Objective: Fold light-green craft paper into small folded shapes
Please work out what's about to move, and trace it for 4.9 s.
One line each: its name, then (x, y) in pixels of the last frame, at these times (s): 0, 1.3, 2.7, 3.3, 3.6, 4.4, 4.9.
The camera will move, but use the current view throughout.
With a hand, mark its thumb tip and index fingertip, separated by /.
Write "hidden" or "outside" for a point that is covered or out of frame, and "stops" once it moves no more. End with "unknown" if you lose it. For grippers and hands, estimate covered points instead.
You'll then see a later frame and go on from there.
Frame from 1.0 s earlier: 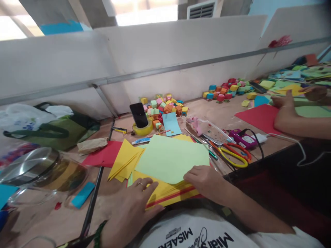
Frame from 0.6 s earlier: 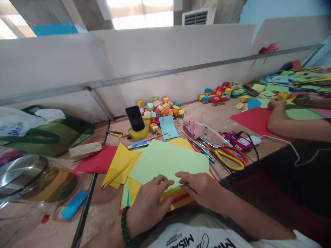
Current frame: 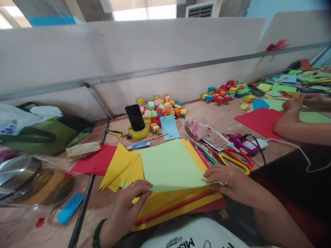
light-green paper sheet: (171, 167) (166, 159) (166, 169) (171, 168) (170, 169) (165, 192) (160, 157)
left hand: (149, 193)/(153, 197) (140, 173)/(138, 161) (147, 159)/(148, 162) (148, 164)/(147, 161) (146, 161)/(140, 165) (144, 159)/(157, 168) (132, 158)/(137, 160)
right hand: (209, 183)/(206, 186) (183, 158)/(181, 151) (182, 152)/(180, 152) (184, 152)/(183, 151) (185, 152)/(185, 151) (178, 161)/(183, 165) unknown

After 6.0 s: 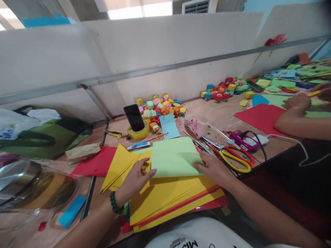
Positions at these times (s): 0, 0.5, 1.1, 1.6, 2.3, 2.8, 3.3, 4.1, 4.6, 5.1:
light-green paper sheet: (176, 158) (176, 156) (176, 157) (177, 156) (176, 156) (176, 156) (175, 154) (178, 158) (171, 169) (169, 170)
left hand: (156, 167)/(151, 159) (154, 155)/(152, 152) (160, 160)/(153, 148) unknown
right hand: (194, 162)/(195, 164) (194, 161)/(195, 162) (193, 160)/(191, 150) (193, 160)/(192, 152) (193, 161)/(191, 151) (193, 160)/(192, 151) (193, 160)/(192, 149) (195, 160)/(192, 154) (188, 160)/(188, 159) (189, 155)/(190, 160)

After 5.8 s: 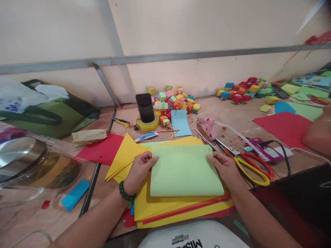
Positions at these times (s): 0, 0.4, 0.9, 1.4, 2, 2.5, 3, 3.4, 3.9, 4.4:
right hand: (207, 157)/(205, 158) (209, 154)/(210, 159) (211, 154)/(212, 157) (212, 154)/(213, 160) (212, 154)/(214, 160) (211, 156)/(212, 161) (207, 155)/(211, 161) (207, 155)/(210, 162) (211, 156)/(213, 161) (211, 155)/(213, 160)

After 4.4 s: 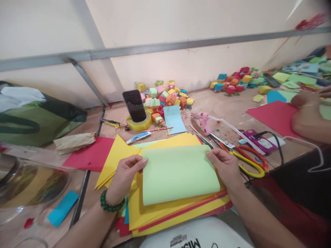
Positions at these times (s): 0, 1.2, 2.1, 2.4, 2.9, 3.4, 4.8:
light-green paper sheet: (179, 174) (174, 177) stops
left hand: (148, 161)/(142, 169) (146, 164)/(146, 163) (168, 175)/(170, 171) (168, 181)/(176, 171) (167, 189)/(176, 171) (168, 191)/(176, 170) (179, 185)/(181, 169)
right hand: (204, 153)/(206, 158) (195, 159)/(198, 157) (196, 158)/(194, 162) (193, 170)/(183, 174) (181, 206)/(171, 199) (179, 211)/(174, 207) (191, 215)/(188, 209)

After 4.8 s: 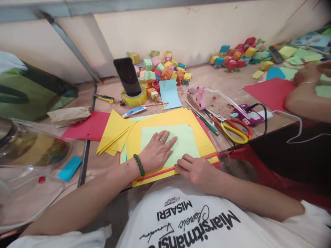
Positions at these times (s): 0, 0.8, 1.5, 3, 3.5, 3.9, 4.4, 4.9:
light-green paper sheet: (170, 145) (169, 145) (169, 143) (168, 146) (167, 147) (166, 138) (163, 137) (163, 134)
left hand: (172, 150)/(175, 139) (171, 150)/(175, 138) (173, 180)/(174, 160) (139, 178)/(142, 172) (149, 135)/(143, 119) (147, 124)/(146, 127) (144, 124)/(145, 125) (143, 122)/(144, 124)
right hand: (181, 171)/(179, 168) (189, 170)/(184, 168) (182, 165)/(178, 163) (200, 145)/(193, 146) (181, 135)/(184, 127) (181, 122)/(184, 120) (185, 113)/(185, 117) (183, 112)/(185, 108)

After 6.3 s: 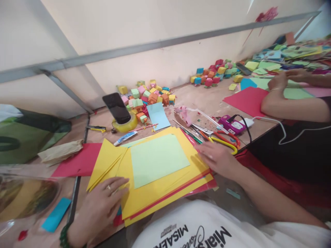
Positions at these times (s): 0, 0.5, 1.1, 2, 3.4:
green pen: (193, 137) (193, 137) (200, 134) (194, 144) (189, 143)
left hand: (119, 190)/(132, 185) (164, 158)/(156, 143) (164, 157)/(158, 140) (156, 184)/(162, 182) (163, 156)/(157, 141)
right hand: (199, 153)/(194, 151) (201, 141)/(201, 140) (206, 140)/(205, 142) (173, 178)/(172, 178) (195, 144)/(194, 145)

